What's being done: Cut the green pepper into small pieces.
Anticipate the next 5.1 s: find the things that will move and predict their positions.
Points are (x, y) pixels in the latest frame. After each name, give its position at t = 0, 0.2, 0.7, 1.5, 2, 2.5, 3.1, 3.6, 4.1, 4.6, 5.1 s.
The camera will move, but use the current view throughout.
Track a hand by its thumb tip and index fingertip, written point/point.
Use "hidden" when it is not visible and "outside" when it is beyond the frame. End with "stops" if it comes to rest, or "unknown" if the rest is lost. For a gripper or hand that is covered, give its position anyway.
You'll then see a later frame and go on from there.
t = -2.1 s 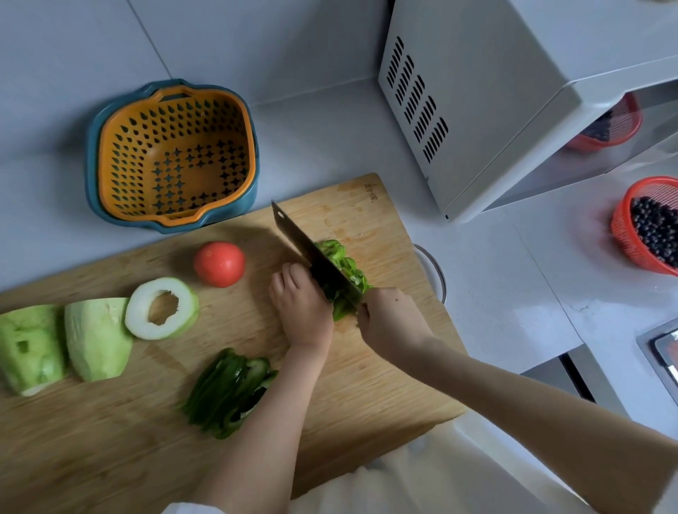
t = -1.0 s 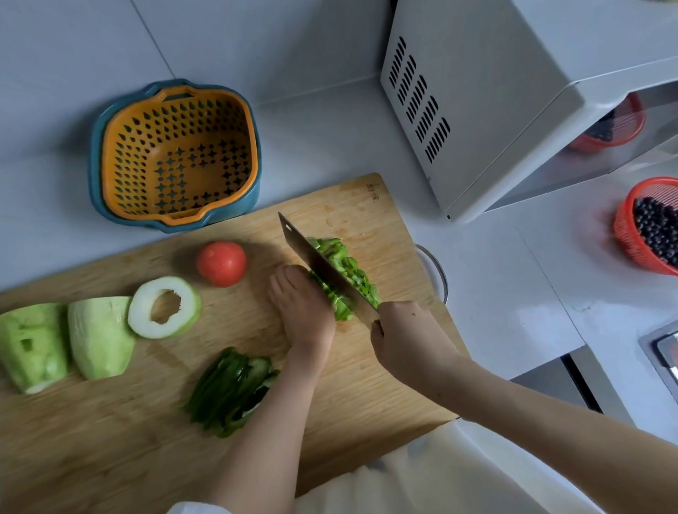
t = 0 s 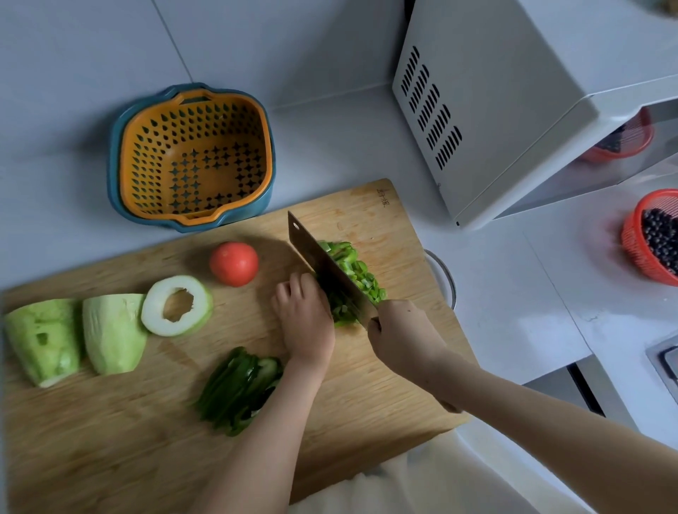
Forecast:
cleaver with wooden handle: (345, 284) (343, 275) (337, 286) (327, 278) (338, 295) (342, 286) (325, 290) (334, 304) (332, 284) (325, 310) (325, 309)
chopped green pepper pieces: (349, 281) (343, 286) (344, 286) (337, 288) (332, 297) (332, 310) (326, 314) (329, 321) (326, 314) (315, 321) (315, 321)
left hand: (311, 287)/(315, 290) (313, 292)/(315, 294) (311, 289)/(314, 290) (309, 287)/(315, 293) (304, 295)/(312, 301) (303, 298)/(308, 297) (299, 309)/(308, 306) (299, 304)/(310, 305) (301, 302)/(308, 301) (297, 315)/(305, 310) (292, 308)/(299, 307)
right hand: (376, 316)/(386, 333) (368, 304)/(376, 323) (369, 322)/(376, 342) (353, 309)/(359, 327) (367, 330)/(375, 349) (365, 321)/(378, 344) (354, 323)/(360, 340) (363, 337)/(372, 358) (352, 317)/(361, 341) (355, 345)/(361, 367) (350, 341)/(360, 366)

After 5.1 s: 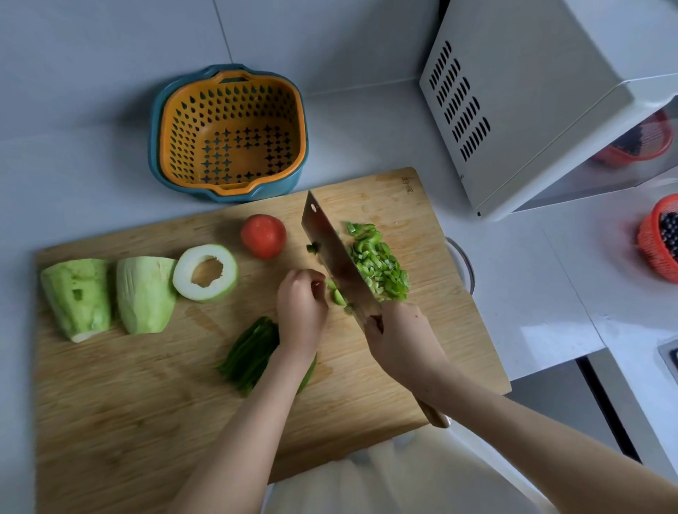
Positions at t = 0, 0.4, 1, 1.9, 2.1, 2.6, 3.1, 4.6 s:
cleaver with wooden handle: (353, 281) (344, 278) (410, 259) (439, 255) (440, 262) (414, 296) (407, 295) (440, 328)
chopped green pepper pieces: (376, 266) (376, 266) (376, 266) (381, 271) (376, 270) (402, 264) (385, 255) (372, 266)
left hand: (316, 283)/(322, 283) (313, 290)/(323, 293) (391, 280)/(364, 280) (345, 244)/(345, 220) (328, 241)/(341, 222) (444, 271)/(433, 222) (435, 252)/(412, 216) (258, 267)/(268, 277)
right hand: (375, 313)/(386, 336) (367, 313)/(371, 330) (412, 295)/(417, 301) (466, 286)/(482, 307) (478, 302)/(486, 300) (462, 311)/(463, 291) (457, 298)/(445, 277) (491, 330)/(504, 317)

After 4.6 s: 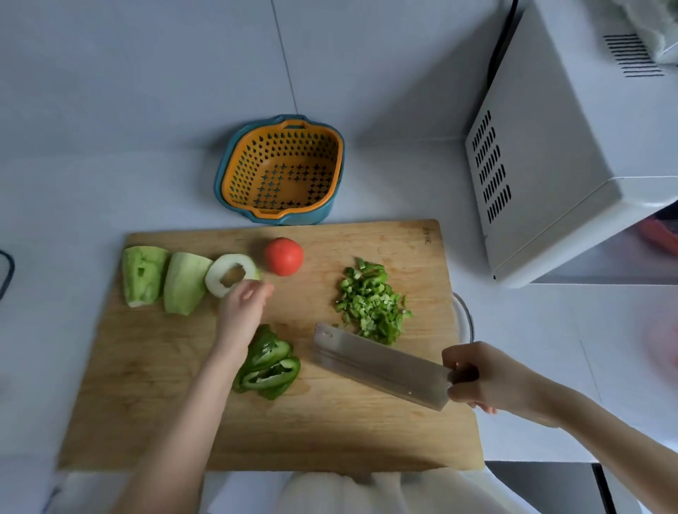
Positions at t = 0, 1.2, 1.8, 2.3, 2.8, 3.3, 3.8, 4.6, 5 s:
cleaver with wooden handle: (408, 376) (344, 359) (343, 359) (345, 355) (339, 362) (332, 357) (330, 355) (331, 361) (327, 343)
bunch of dark green pepper strips: (267, 364) (283, 368) (294, 370) (293, 369) (300, 368) stops
left hand: (266, 281)/(272, 291) (309, 373)/(286, 322) (328, 387)/(289, 329) (282, 325)/(284, 326) (298, 339)/(298, 351) stops
right hand: (460, 394)/(471, 383) (369, 378)/(374, 404) (365, 380)/(366, 405) (367, 379)/(370, 404) (360, 382)/(364, 408) (355, 376)/(359, 402) (352, 377)/(357, 407) (350, 387)/(353, 413) (343, 371)/(345, 397)

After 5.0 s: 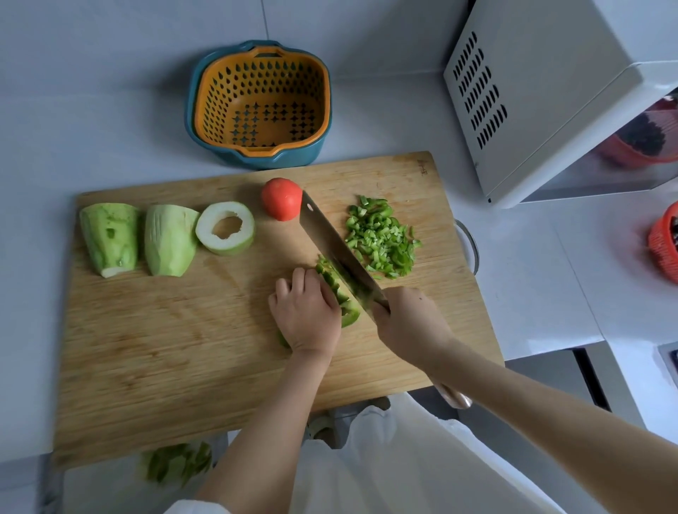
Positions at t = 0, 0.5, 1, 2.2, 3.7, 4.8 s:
cleaver with wooden handle: (356, 274) (339, 275) (349, 294) (368, 270) (356, 297) (352, 307)
bunch of dark green pepper strips: (337, 298) (336, 299) (337, 303) (334, 303) (330, 301) (322, 307)
left hand: (314, 282)/(315, 292) (314, 277)/(315, 292) (312, 279)/(311, 288) (306, 279)/(311, 289) (303, 289)/(305, 287) (292, 291)/(296, 300)
right hand: (376, 299)/(385, 321) (360, 300)/(364, 318) (376, 321)/(380, 337) (384, 287)/(391, 305) (378, 325)/(391, 346) (376, 330)/(389, 350)

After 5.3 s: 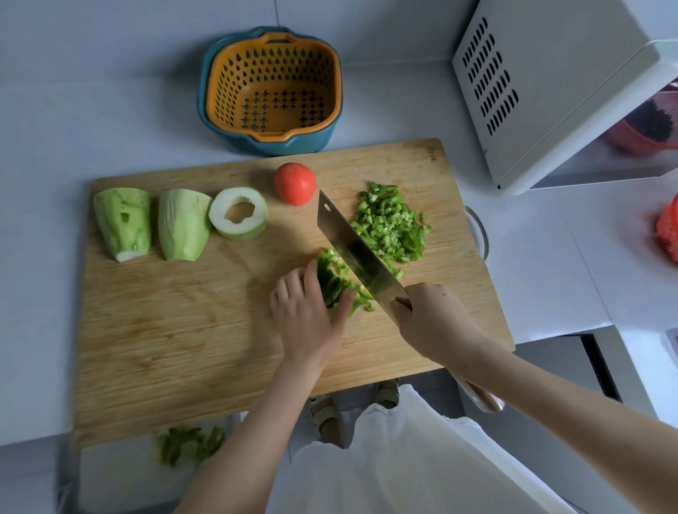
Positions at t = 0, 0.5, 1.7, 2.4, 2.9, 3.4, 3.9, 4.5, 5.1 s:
cleaver with wooden handle: (374, 272) (375, 280) (362, 285) (367, 283) (349, 259) (353, 276) (361, 275) (340, 263) (347, 285)
left hand: (348, 284)/(316, 271) (342, 312)/(317, 266) (313, 278)/(317, 284) (311, 277)/(312, 283) (313, 275)/(316, 283) (311, 278)/(313, 283) (308, 277)/(311, 281) (309, 277)/(314, 285) (295, 282)/(302, 289)
right hand: (396, 299)/(408, 321) (395, 303)/(403, 322) (388, 311)/(401, 330) (387, 309)/(396, 330) (362, 286)/(365, 303) (378, 304)/(381, 317) (381, 305)/(385, 324) (354, 288)/(357, 304) (369, 313)/(375, 330)

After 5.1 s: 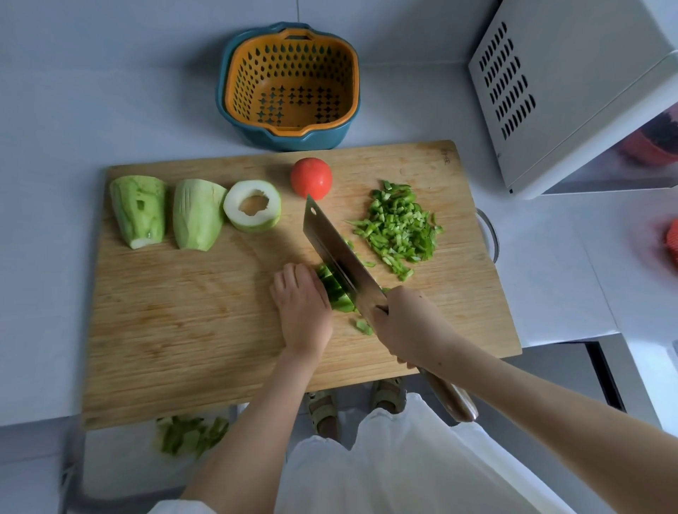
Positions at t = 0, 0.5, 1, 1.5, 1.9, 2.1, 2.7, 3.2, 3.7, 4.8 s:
cleaver with wooden handle: (359, 281) (356, 264) (339, 272) (351, 282) (339, 261) (349, 280) (337, 274) (339, 270) (386, 244) (411, 268)
left hand: (306, 276)/(312, 284) (306, 276)/(314, 282) (308, 276)/(312, 280) (306, 272)/(310, 279) (307, 271)/(312, 280) (302, 279)/(310, 281) (305, 277)/(309, 282) (305, 279)/(312, 283) (353, 302)/(308, 264) (347, 288)/(339, 278)
right hand: (380, 309)/(386, 327) (368, 294)/(371, 313) (362, 305)/(361, 315) (374, 312)/(379, 330) (354, 289)/(358, 302) (367, 309)/(374, 329) (356, 304)/(359, 320) (356, 297)/(361, 304) (400, 265)/(413, 277) (433, 291)/(438, 312)

